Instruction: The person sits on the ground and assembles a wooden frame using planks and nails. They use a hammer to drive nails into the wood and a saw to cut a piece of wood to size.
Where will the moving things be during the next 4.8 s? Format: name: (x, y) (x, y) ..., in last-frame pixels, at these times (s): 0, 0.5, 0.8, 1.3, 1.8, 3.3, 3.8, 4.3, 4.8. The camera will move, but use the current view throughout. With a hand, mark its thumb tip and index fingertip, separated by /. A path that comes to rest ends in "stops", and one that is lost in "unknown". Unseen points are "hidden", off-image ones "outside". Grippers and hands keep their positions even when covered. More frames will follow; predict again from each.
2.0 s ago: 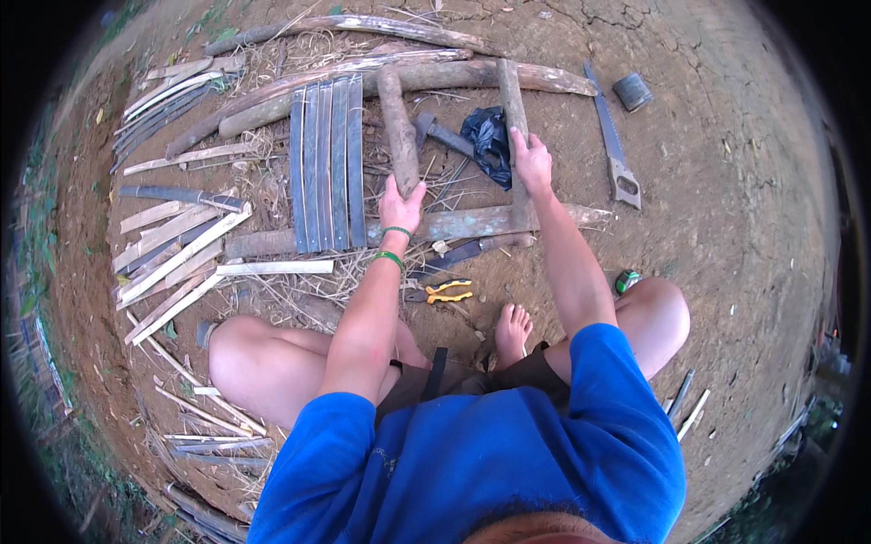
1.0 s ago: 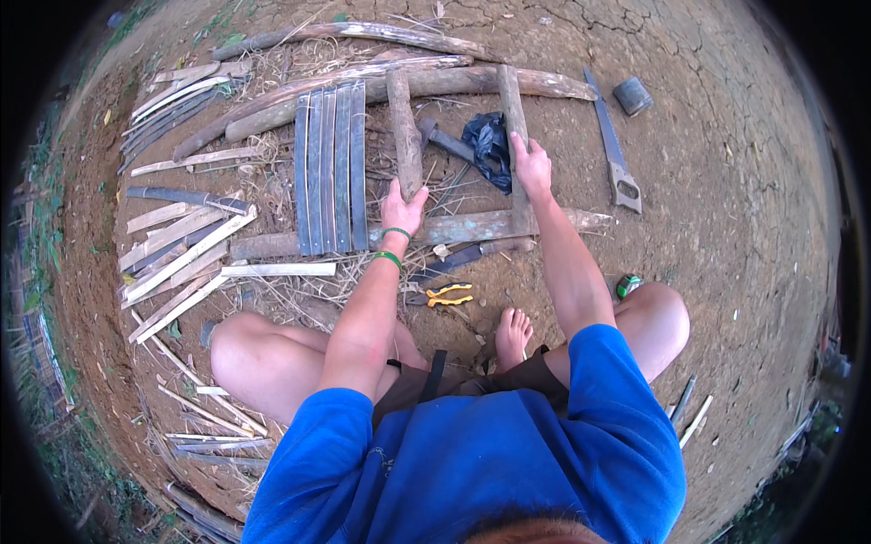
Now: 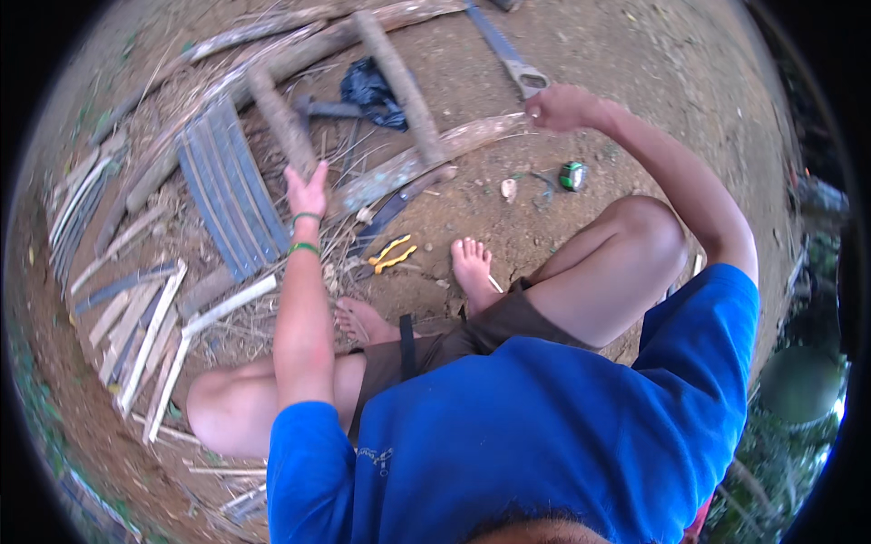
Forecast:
thick short wooden log: (283, 122) (291, 134) stops
thinner short wooden stick: (403, 88) (403, 88) (403, 88) (403, 88) (398, 78) (511, 41) stops
left hand: (325, 161)/(296, 161) (312, 163)/(292, 164) (305, 160)/(293, 164) (293, 141)/(254, 141) (340, 98)/(317, 99) (376, 97)/(371, 77) (373, 106)/(374, 85) (387, 139)/(368, 127) (423, 169)/(398, 157)
right hand: (538, 124)/(532, 116) (571, 211)/(596, 207) (537, 219)/(574, 216) (548, 228)/(569, 225) (396, 112)/(386, 113) (394, 100)/(395, 97) (384, 107)/(382, 103) (398, 101)/(403, 95) (402, 101)/(402, 98)

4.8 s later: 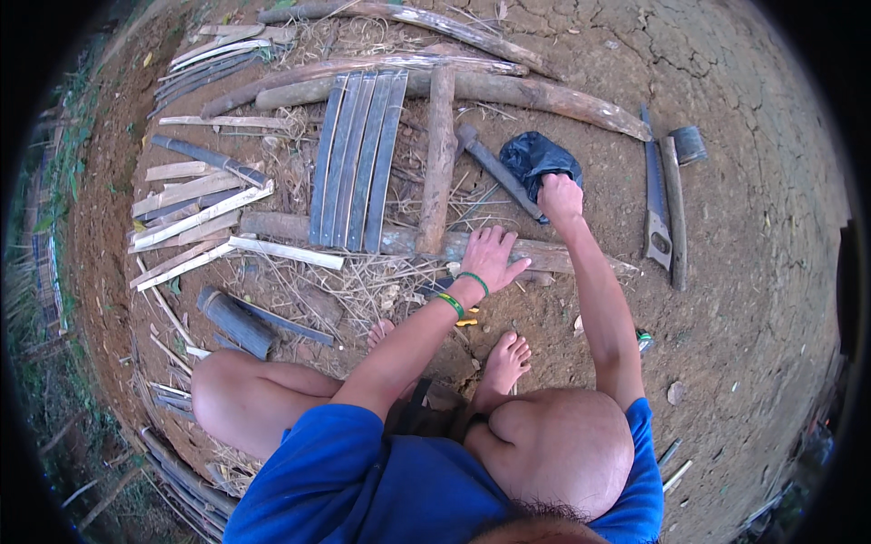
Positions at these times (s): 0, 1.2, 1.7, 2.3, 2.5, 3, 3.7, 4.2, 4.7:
right hand: (547, 185)/(549, 183) (552, 182)/(555, 179) (551, 187)/(544, 184) (545, 177)/(547, 179) (543, 175)/(548, 176) (551, 159)/(551, 166) (545, 181)/(542, 178) stops

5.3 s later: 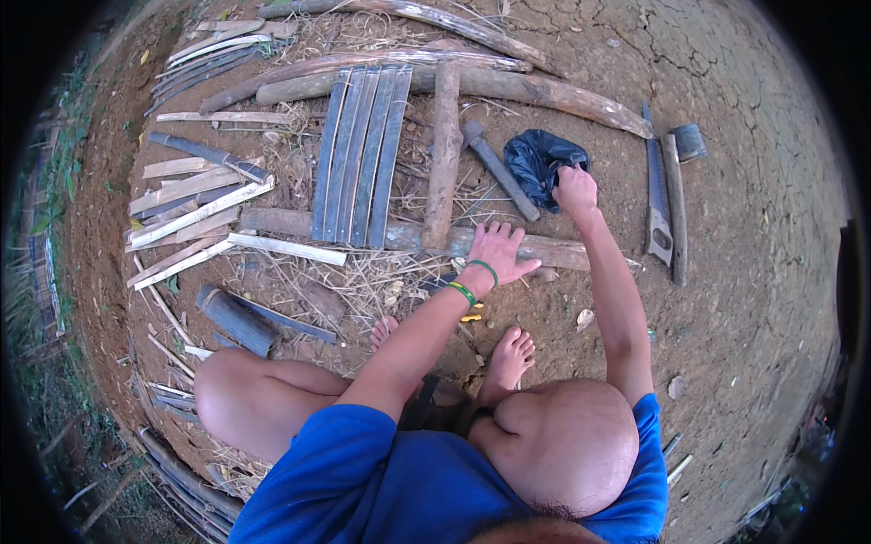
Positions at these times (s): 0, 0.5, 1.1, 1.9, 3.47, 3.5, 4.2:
left hand: (537, 264)/(519, 232) (538, 264)/(519, 231) (539, 263)/(520, 230) (502, 227)/(500, 214) (446, 222)/(441, 214) stops
right hand: (560, 181)/(563, 177) (574, 184)/(577, 187) (572, 189)/(572, 190) (511, 210)/(512, 199) (464, 214)/(455, 208) (464, 215)/(454, 210) (445, 218)/(444, 217)

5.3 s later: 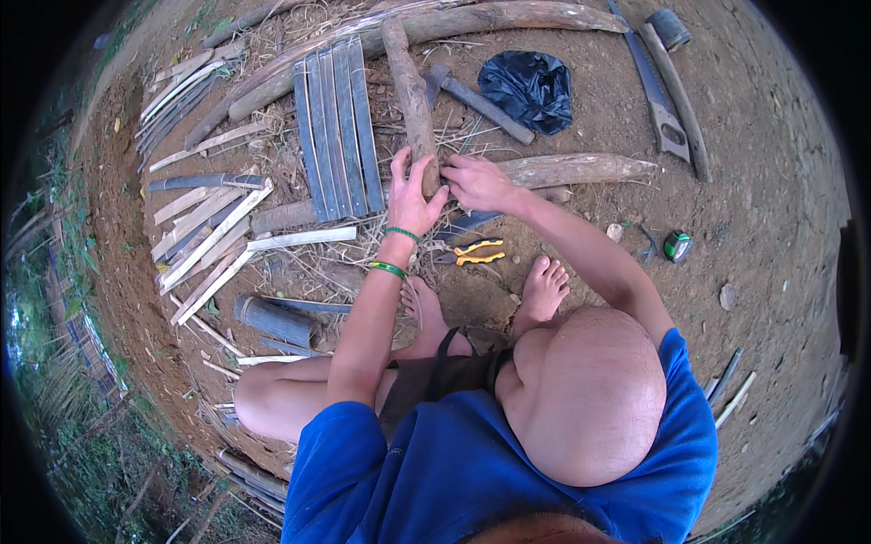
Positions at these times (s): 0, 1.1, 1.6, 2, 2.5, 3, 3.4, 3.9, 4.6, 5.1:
left hand: (445, 191)/(432, 157) (425, 133)/(421, 145) (441, 145)/(427, 155) (439, 143)/(427, 152) (440, 141)/(427, 149) (442, 147)/(439, 156) (440, 142)/(437, 143) (442, 138)/(437, 140) (441, 155)/(426, 142) (412, 153)/(405, 142)
right hand: (449, 187)/(443, 174) (439, 175)/(443, 161) (434, 168)/(445, 168) (432, 166)/(449, 169) (432, 164)/(450, 166) (444, 176)/(444, 163) (444, 167)/(444, 153) (430, 181)/(426, 168) stops

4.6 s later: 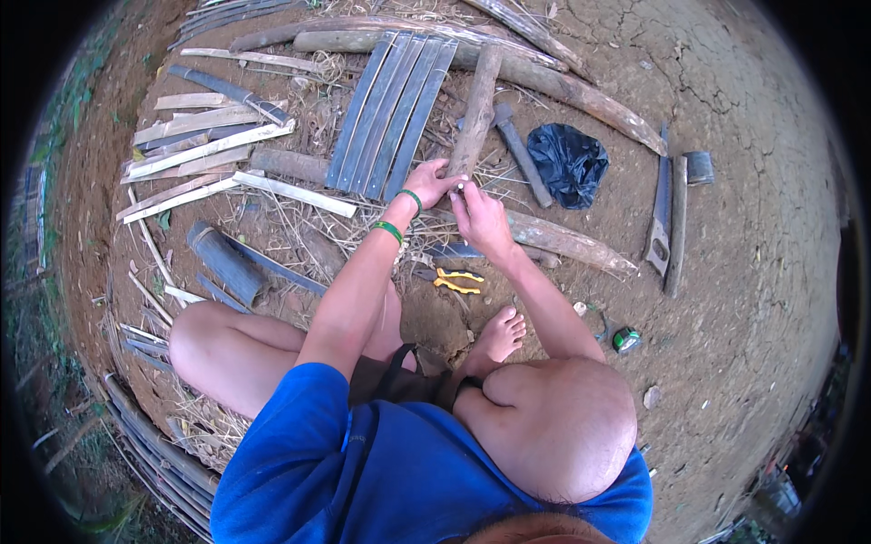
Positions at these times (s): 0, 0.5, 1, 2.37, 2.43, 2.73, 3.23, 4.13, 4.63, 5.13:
left hand: (462, 181)/(450, 163) (442, 167)/(438, 154) (434, 200)/(438, 180) (444, 191)/(441, 188) (445, 196)/(442, 195) (439, 187)/(440, 186) (431, 181)/(434, 176) (435, 179)/(439, 176) (437, 182)/(441, 178) (374, 232)/(370, 236)
right hand: (453, 198)/(458, 185) (451, 198)/(455, 189) (454, 195)/(457, 188) (463, 180)/(482, 165) (460, 179)/(484, 164) (444, 179)/(476, 163) (442, 181)/(463, 168) (448, 172)/(465, 165) stops

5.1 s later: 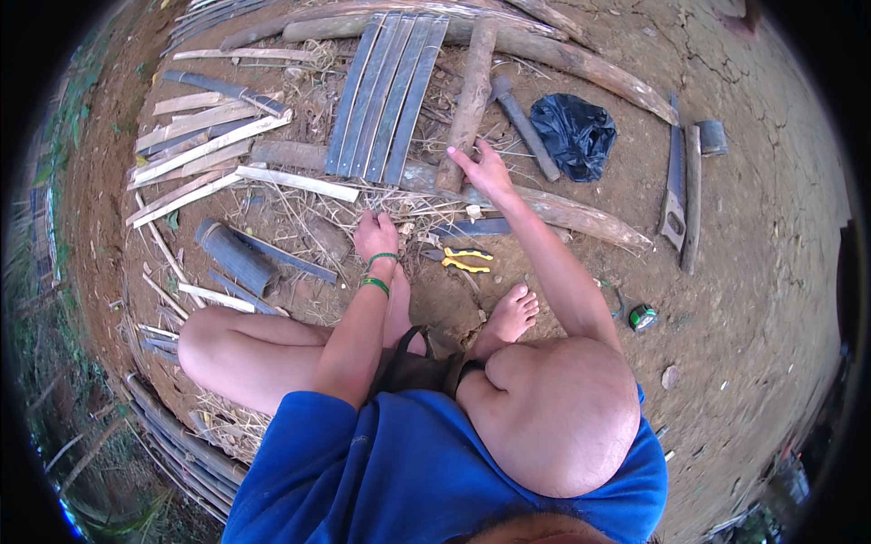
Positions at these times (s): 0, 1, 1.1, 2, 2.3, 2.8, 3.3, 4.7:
thick short wooden log: (471, 103) (559, 91) (560, 92) (637, 118) stops
blue-grey bamboo slat: (414, 99) (414, 99) (414, 99) (514, 85) (542, 94) (546, 71) stops
hatchet with dark handle: (523, 126) (523, 126) (523, 126) (523, 126) (523, 126) (523, 126) (518, 121) (504, 133)
left hand: (381, 214)/(378, 217) (401, 185)/(379, 136) (394, 190)/(374, 141) (509, 149)/(491, 126) (476, 112)/(457, 90) (298, 108)/(293, 77) (394, 190)/(369, 131) (372, 105)/(367, 115)
right hand: (449, 151)/(468, 146) (544, 140)/(556, 132) (558, 141)/(573, 133) (613, 162)/(638, 167) (590, 151)/(609, 137) (535, 131)/(537, 123) (535, 148)/(545, 126) (524, 159)/(533, 138)

